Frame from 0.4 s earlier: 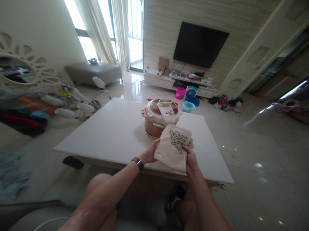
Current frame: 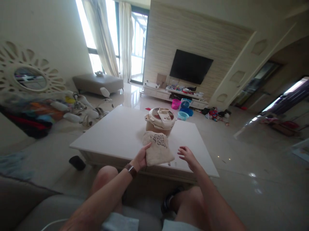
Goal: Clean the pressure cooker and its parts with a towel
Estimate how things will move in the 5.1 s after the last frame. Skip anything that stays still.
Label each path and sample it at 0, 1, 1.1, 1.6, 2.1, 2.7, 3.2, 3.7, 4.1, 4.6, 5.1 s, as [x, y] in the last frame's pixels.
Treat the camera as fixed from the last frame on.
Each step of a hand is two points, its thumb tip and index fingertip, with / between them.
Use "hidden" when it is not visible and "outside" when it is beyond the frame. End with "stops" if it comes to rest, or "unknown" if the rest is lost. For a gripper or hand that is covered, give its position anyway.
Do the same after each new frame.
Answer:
beige patterned towel: [157, 148] [141, 137] [141, 136] [140, 130] [135, 125] [150, 117] [137, 122] [144, 136] [139, 126] [134, 125] [140, 133]
left hand: [153, 143]/[159, 144] [143, 133]/[144, 131] [143, 133]/[143, 131] [143, 128]/[142, 128] [138, 122]/[139, 122] [154, 122]/[152, 117] [140, 122]/[141, 123] [149, 134]/[148, 134] [144, 126]/[145, 126] [139, 125]/[138, 125] [144, 132]/[145, 133]
right hand: [178, 148]/[179, 148] [173, 146]/[172, 147] [172, 143]/[172, 144] [168, 127]/[169, 129] [159, 137]/[160, 137] [165, 139]/[166, 139] [167, 137]/[167, 137] stops

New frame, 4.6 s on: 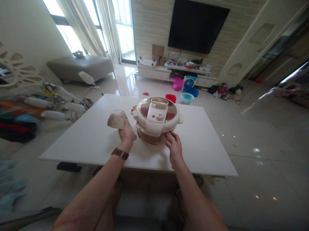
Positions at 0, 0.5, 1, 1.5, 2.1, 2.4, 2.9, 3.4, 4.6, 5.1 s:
beige patterned towel: [120, 123] [131, 131] [130, 128] [144, 142] [130, 128] [130, 128] [140, 139] [136, 138] [146, 141] [128, 124]
left hand: [127, 121]/[127, 120] [137, 129]/[139, 130] [137, 125]/[138, 126] [149, 139]/[146, 137] [134, 125]/[137, 123] [134, 125]/[137, 124] [143, 136]/[145, 135] [138, 134]/[142, 132] [153, 142]/[150, 138] [131, 123]/[133, 121]

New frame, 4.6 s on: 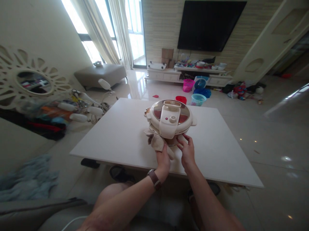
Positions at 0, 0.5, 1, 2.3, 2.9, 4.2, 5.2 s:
beige patterned towel: [158, 142] [142, 125] [128, 119] [159, 120] [164, 128] [159, 144] [129, 137]
left hand: [166, 143]/[163, 140] [145, 125]/[146, 123] [133, 121]/[132, 118] [162, 131]/[164, 125] [168, 145]/[169, 136] [160, 143]/[160, 140] [117, 142]/[123, 134]

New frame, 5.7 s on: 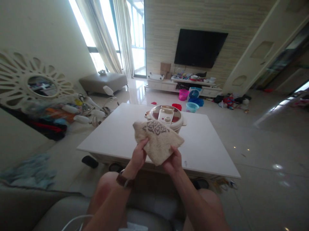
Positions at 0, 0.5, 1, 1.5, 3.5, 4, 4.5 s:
beige patterned towel: [158, 140] [209, 130] [167, 113] [176, 125] hidden [172, 143] [176, 141]
left hand: [149, 138]/[152, 136] [168, 127]/[170, 130] [148, 126]/[146, 124] [148, 126]/[148, 125] [150, 123]/[151, 129] stops
right hand: [170, 145]/[165, 138] [207, 130]/[209, 127] [165, 122]/[161, 115] [170, 136]/[172, 128] unknown

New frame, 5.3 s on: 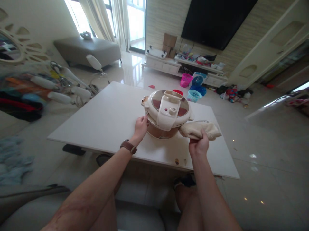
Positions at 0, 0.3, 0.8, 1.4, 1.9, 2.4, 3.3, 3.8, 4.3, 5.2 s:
beige patterned towel: [199, 130] [183, 129] [188, 129] [187, 130] [187, 130] [189, 132] [182, 132] [180, 135] [180, 137] [179, 143]
brown and cream pressure cooker: [167, 114] [167, 114] [167, 114] [167, 114] [167, 114] [165, 115] [156, 116] [155, 117] [161, 116] [171, 119]
left hand: [148, 114]/[149, 121] [148, 113]/[148, 121] [150, 114]/[150, 122] [153, 119]/[153, 125] [159, 120]/[162, 131] [151, 119]/[153, 130] [130, 119]/[132, 123] [136, 123]/[136, 123] [142, 116]/[141, 118] [162, 125]/[155, 115]
right hand: [199, 129]/[201, 126] [171, 134]/[173, 132] [183, 129]/[185, 127] [183, 129]/[184, 128] [183, 129]/[184, 128] [187, 131]/[189, 130] [182, 128]/[182, 127] [178, 128]/[179, 127] unknown

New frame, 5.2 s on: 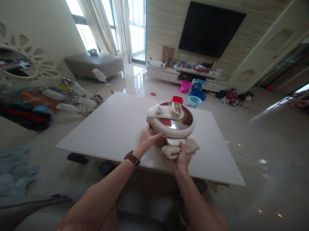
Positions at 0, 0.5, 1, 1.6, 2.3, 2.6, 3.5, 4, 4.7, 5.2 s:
beige patterned towel: [180, 149] [192, 144] [185, 131] [124, 114] [149, 117] [143, 127] [150, 135] [155, 141] [146, 112] [150, 112]
left hand: [163, 132]/[156, 122] [152, 126]/[149, 123] [152, 131]/[167, 142] [127, 118]/[129, 112] [153, 124]/[149, 116] [150, 126]/[146, 122] unknown
right hand: [181, 141]/[183, 142] [194, 139]/[194, 139] [191, 135]/[189, 128] [181, 141]/[185, 140] [177, 139]/[180, 141] [177, 138]/[180, 142] [165, 134]/[169, 139] [177, 134]/[176, 136] [178, 135]/[178, 136] [179, 137]/[179, 138]

